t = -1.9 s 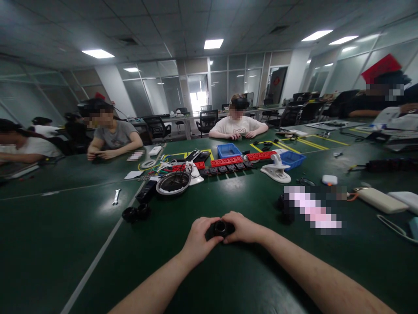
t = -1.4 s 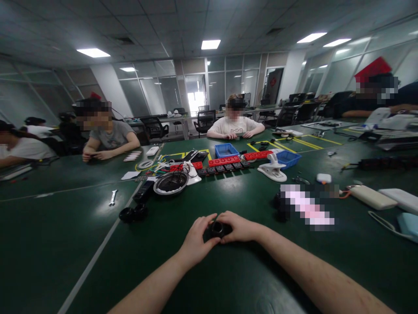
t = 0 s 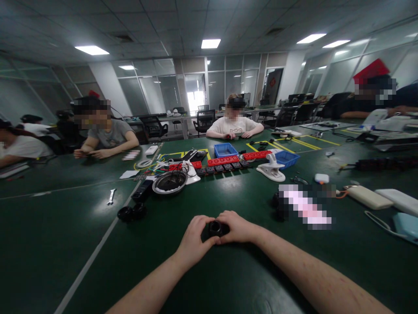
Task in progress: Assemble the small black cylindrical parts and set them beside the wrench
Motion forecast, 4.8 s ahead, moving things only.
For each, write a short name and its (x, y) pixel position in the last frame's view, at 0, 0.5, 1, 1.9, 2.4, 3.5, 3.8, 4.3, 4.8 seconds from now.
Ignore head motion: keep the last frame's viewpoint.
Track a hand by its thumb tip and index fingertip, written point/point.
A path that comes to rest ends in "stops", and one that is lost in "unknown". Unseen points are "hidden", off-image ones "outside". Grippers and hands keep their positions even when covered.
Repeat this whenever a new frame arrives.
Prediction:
right hand: (217, 245)/(217, 229) (213, 241)/(217, 225) (214, 241)/(220, 229) (213, 243)/(215, 224) (214, 240)/(220, 228) (218, 243)/(216, 229) (213, 242)/(216, 226) (211, 238)/(218, 224) (216, 238)/(219, 228)

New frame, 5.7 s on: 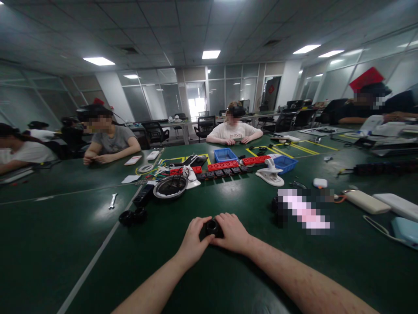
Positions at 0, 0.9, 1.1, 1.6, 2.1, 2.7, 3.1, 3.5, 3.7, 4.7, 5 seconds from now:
small black cylindrical assembly: (211, 228) (213, 230) (213, 230) (213, 230) (212, 229) (211, 229) (213, 229) (214, 234) (215, 235) (211, 232) (212, 231)
left hand: (210, 235)/(213, 219) (212, 238)/(215, 222) (213, 238)/(214, 223) (212, 237)/(214, 222) (212, 235)/(213, 221) (212, 234)/(212, 220) (213, 235)/(214, 221) (215, 240)/(214, 227) (217, 241)/(215, 224) (215, 236)/(213, 226) (214, 235)/(213, 221)
right hand: (211, 242)/(215, 226) (220, 244)/(216, 232) (215, 245)/(218, 230) (218, 246)/(215, 231) (213, 244)/(212, 226) (212, 243)/(216, 226) (216, 242)/(217, 230) (216, 251)/(211, 226) (222, 252)/(211, 229) (214, 246)/(217, 232) (214, 249)/(213, 229)

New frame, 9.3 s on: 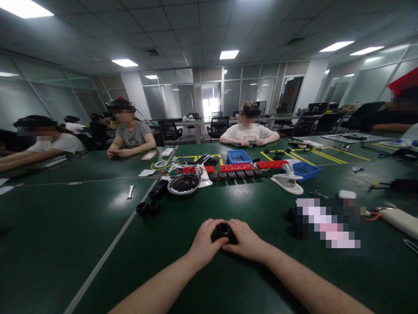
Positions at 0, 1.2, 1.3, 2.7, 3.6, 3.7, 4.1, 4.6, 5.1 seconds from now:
right hand: (225, 247)/(223, 229) (222, 244)/(228, 232) (222, 246)/(225, 230) (223, 245)/(224, 229) (228, 247)/(224, 232) (227, 245)/(227, 233) (226, 246)/(222, 230) (223, 244)/(229, 231) (227, 247)/(230, 236)

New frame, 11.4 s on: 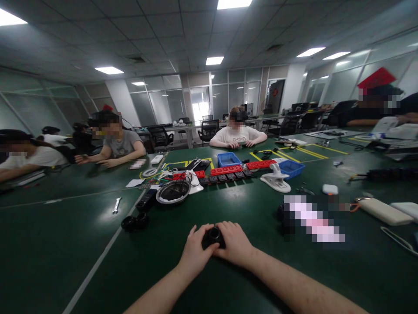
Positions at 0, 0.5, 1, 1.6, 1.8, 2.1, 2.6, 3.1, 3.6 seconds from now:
left hand: (215, 243)/(215, 228) (214, 243)/(215, 228) (214, 242)/(213, 226) (214, 245)/(214, 231) (215, 247)/(216, 228) (216, 248)/(215, 232) (210, 240)/(208, 224) (206, 234)/(200, 251) (205, 232)/(202, 240)
right hand: (214, 250)/(216, 233) (214, 247)/(220, 238) (218, 251)/(214, 236) (214, 254)/(215, 235) (220, 254)/(216, 242) (215, 252)/(220, 240) (217, 237)/(217, 224) (223, 221)/(224, 225) (221, 222)/(228, 232)

